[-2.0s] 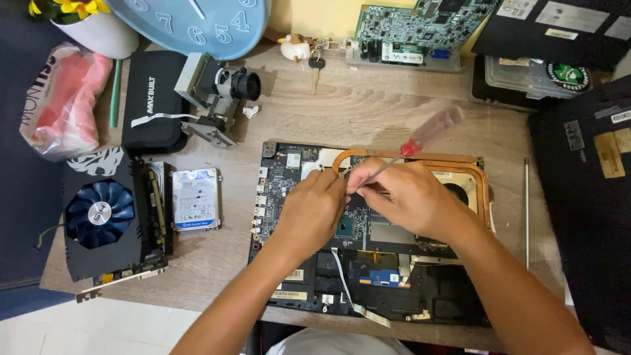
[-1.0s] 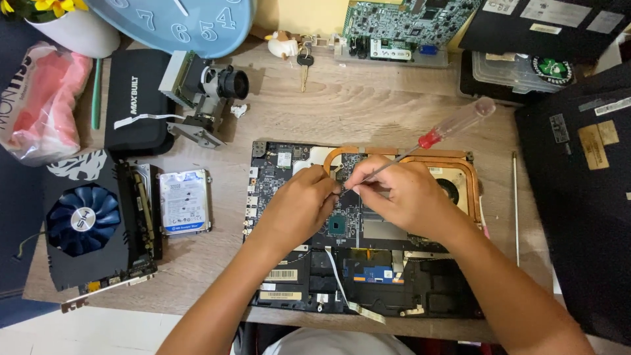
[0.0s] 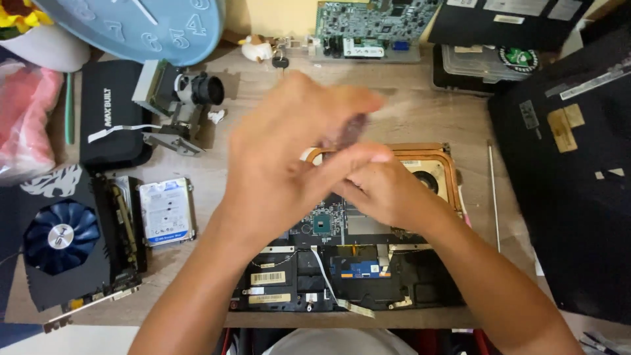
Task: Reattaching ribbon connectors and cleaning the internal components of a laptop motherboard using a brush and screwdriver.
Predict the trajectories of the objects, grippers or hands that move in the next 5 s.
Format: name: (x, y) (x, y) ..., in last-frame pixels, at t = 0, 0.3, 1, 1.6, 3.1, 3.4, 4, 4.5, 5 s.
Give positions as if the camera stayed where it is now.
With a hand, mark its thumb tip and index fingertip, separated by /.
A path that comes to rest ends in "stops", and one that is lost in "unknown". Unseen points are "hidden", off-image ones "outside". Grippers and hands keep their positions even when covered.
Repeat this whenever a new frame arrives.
clear-handled screwdriver with red collar: (350, 133) (358, 126) (419, 113) (491, 175) (482, 171) stops
red-handled screwdriver: hidden hidden hidden hidden (473, 242) (501, 241) (484, 202) (347, 157) (332, 161)
left hand: (379, 149)/(372, 107) (387, 138)/(381, 90) (311, 184)/(322, 178) (316, 197)/(316, 197) (314, 200)/(318, 194) (307, 197)/(321, 190) (317, 191)/(314, 188) (322, 193)/(335, 179) (322, 194)/(335, 178)
right hand: (326, 189)/(321, 183) (332, 185)/(318, 182) (354, 173)/(341, 168) (507, 256)/(501, 234) (482, 269)/(483, 250) (515, 257)/(517, 241) (558, 221)/(535, 193) (361, 162)/(358, 110) (340, 160)/(337, 120)

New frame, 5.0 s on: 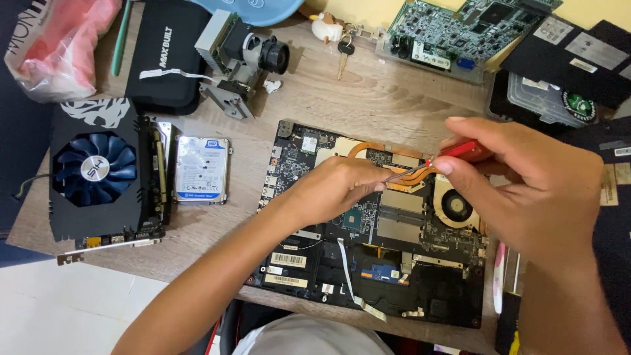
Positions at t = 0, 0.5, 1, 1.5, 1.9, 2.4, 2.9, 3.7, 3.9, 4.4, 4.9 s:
red-handled screwdriver: (432, 163) (426, 166) (425, 165) (438, 166) (438, 180) (502, 197) (579, 253) (569, 278) (563, 277) (552, 276) (552, 279)
left hand: (378, 192)/(398, 179) (381, 191)/(386, 191) (386, 194)/(378, 195) (360, 195)/(364, 186) (363, 187)/(357, 189) (347, 185)/(364, 180) (365, 189)/(360, 187) (362, 190)/(363, 187) (357, 185)/(363, 188) (358, 185)/(364, 184) (364, 188)/(367, 180)
right hand: (442, 164)/(451, 124) (438, 168)/(432, 125) (420, 163)/(416, 116) (433, 174)/(439, 136) (443, 189)/(438, 160) (509, 206)/(539, 176) (592, 265)/outside (583, 287)/outside (576, 287)/outside (562, 281)/(624, 278) (564, 285)/(619, 279)

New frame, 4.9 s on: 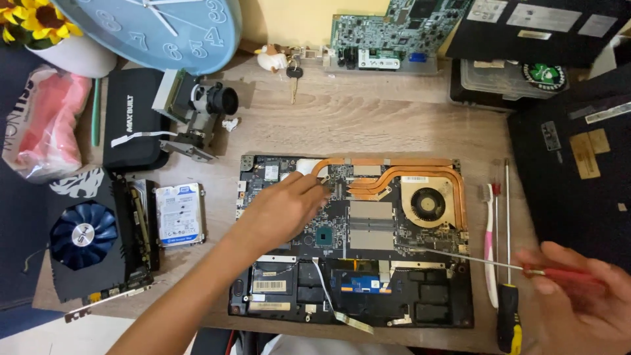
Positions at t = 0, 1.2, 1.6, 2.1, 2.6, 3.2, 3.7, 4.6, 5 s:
red-handled screwdriver: (525, 269) (525, 272) (528, 275) (530, 278) (529, 276) (519, 271) (512, 264) (386, 203) (384, 199)
left hand: (324, 204)/(326, 196) (332, 213)/(328, 200) (324, 205)/(328, 200) (323, 202)/(322, 207) (319, 206)/(322, 202) (319, 208)/(326, 206) (325, 204)/(327, 204) (320, 246)/(311, 210) (321, 246)/(312, 209)
right hand: (540, 273)/(590, 261) (538, 278)/(589, 262) (542, 281)/(592, 265) (542, 281)/(597, 271) (543, 281)/(596, 267) (533, 279)/(586, 264) (531, 272)/(581, 255) (320, 210)/(331, 211) (329, 204)/(336, 216)

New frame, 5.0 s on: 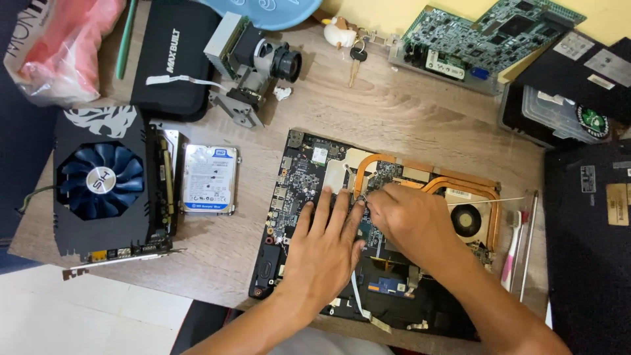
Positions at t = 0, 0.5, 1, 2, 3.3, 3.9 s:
left hand: (364, 240)/(360, 200) (367, 241)/(361, 202) (367, 242)/(362, 201) (364, 241)/(362, 201) (358, 237)/(362, 201) (328, 226)/(327, 196)
right hand: (380, 198)/(386, 212) (375, 203)/(385, 214) (379, 203)/(385, 212) (375, 203)/(383, 208) (375, 201)/(387, 212) (435, 205)/(412, 181)

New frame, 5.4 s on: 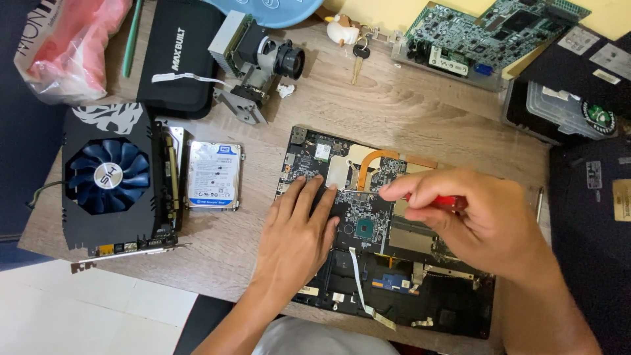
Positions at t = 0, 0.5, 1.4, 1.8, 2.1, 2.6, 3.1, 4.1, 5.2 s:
red-handled screwdriver: (406, 197) (400, 183) (393, 155) (392, 154) (398, 153) (400, 149) (398, 153) (394, 161) (413, 123)
left hand: (336, 217)/(334, 186) (335, 205)/(343, 178) (383, 176)/(384, 169) (378, 179)/(392, 159) (385, 177)/(377, 173) (388, 172)/(378, 172) (384, 177)/(381, 175) (379, 175)/(379, 173) (377, 153)/(390, 139)
right hand: (411, 210)/(417, 197) (378, 186)/(388, 164) (395, 149)/(418, 126) (389, 158)/(388, 137) (377, 161)/(408, 127) (390, 145)/(405, 130) (393, 155)/(412, 140) (401, 174)/(421, 155) (430, 119)/(437, 107)

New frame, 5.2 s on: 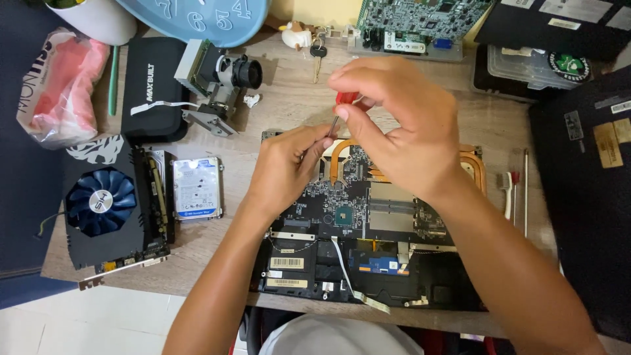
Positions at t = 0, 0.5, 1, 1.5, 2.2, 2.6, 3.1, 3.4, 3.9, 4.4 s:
red-handled screwdriver: (341, 106) (339, 109) (345, 103) (341, 91) (342, 97) (343, 93) (375, 92) (387, 97) (382, 101) (379, 102)
left hand: (328, 142)/(338, 127) (327, 141)/(335, 136) (340, 144)/(330, 137) (337, 135)/(329, 128) (341, 134)/(334, 134) (336, 134)/(331, 133) (360, 138)/(360, 126) (374, 138)/(372, 126) stops
right hand: (339, 98)/(335, 87) (325, 112)/(330, 90) (316, 96)/(325, 85) (328, 89)/(341, 65) (329, 98)/(323, 61) (342, 95)/(330, 59) (370, 83)/(362, 65) (387, 90)/(384, 67) (383, 93)/(379, 70) (389, 96)/(377, 78)

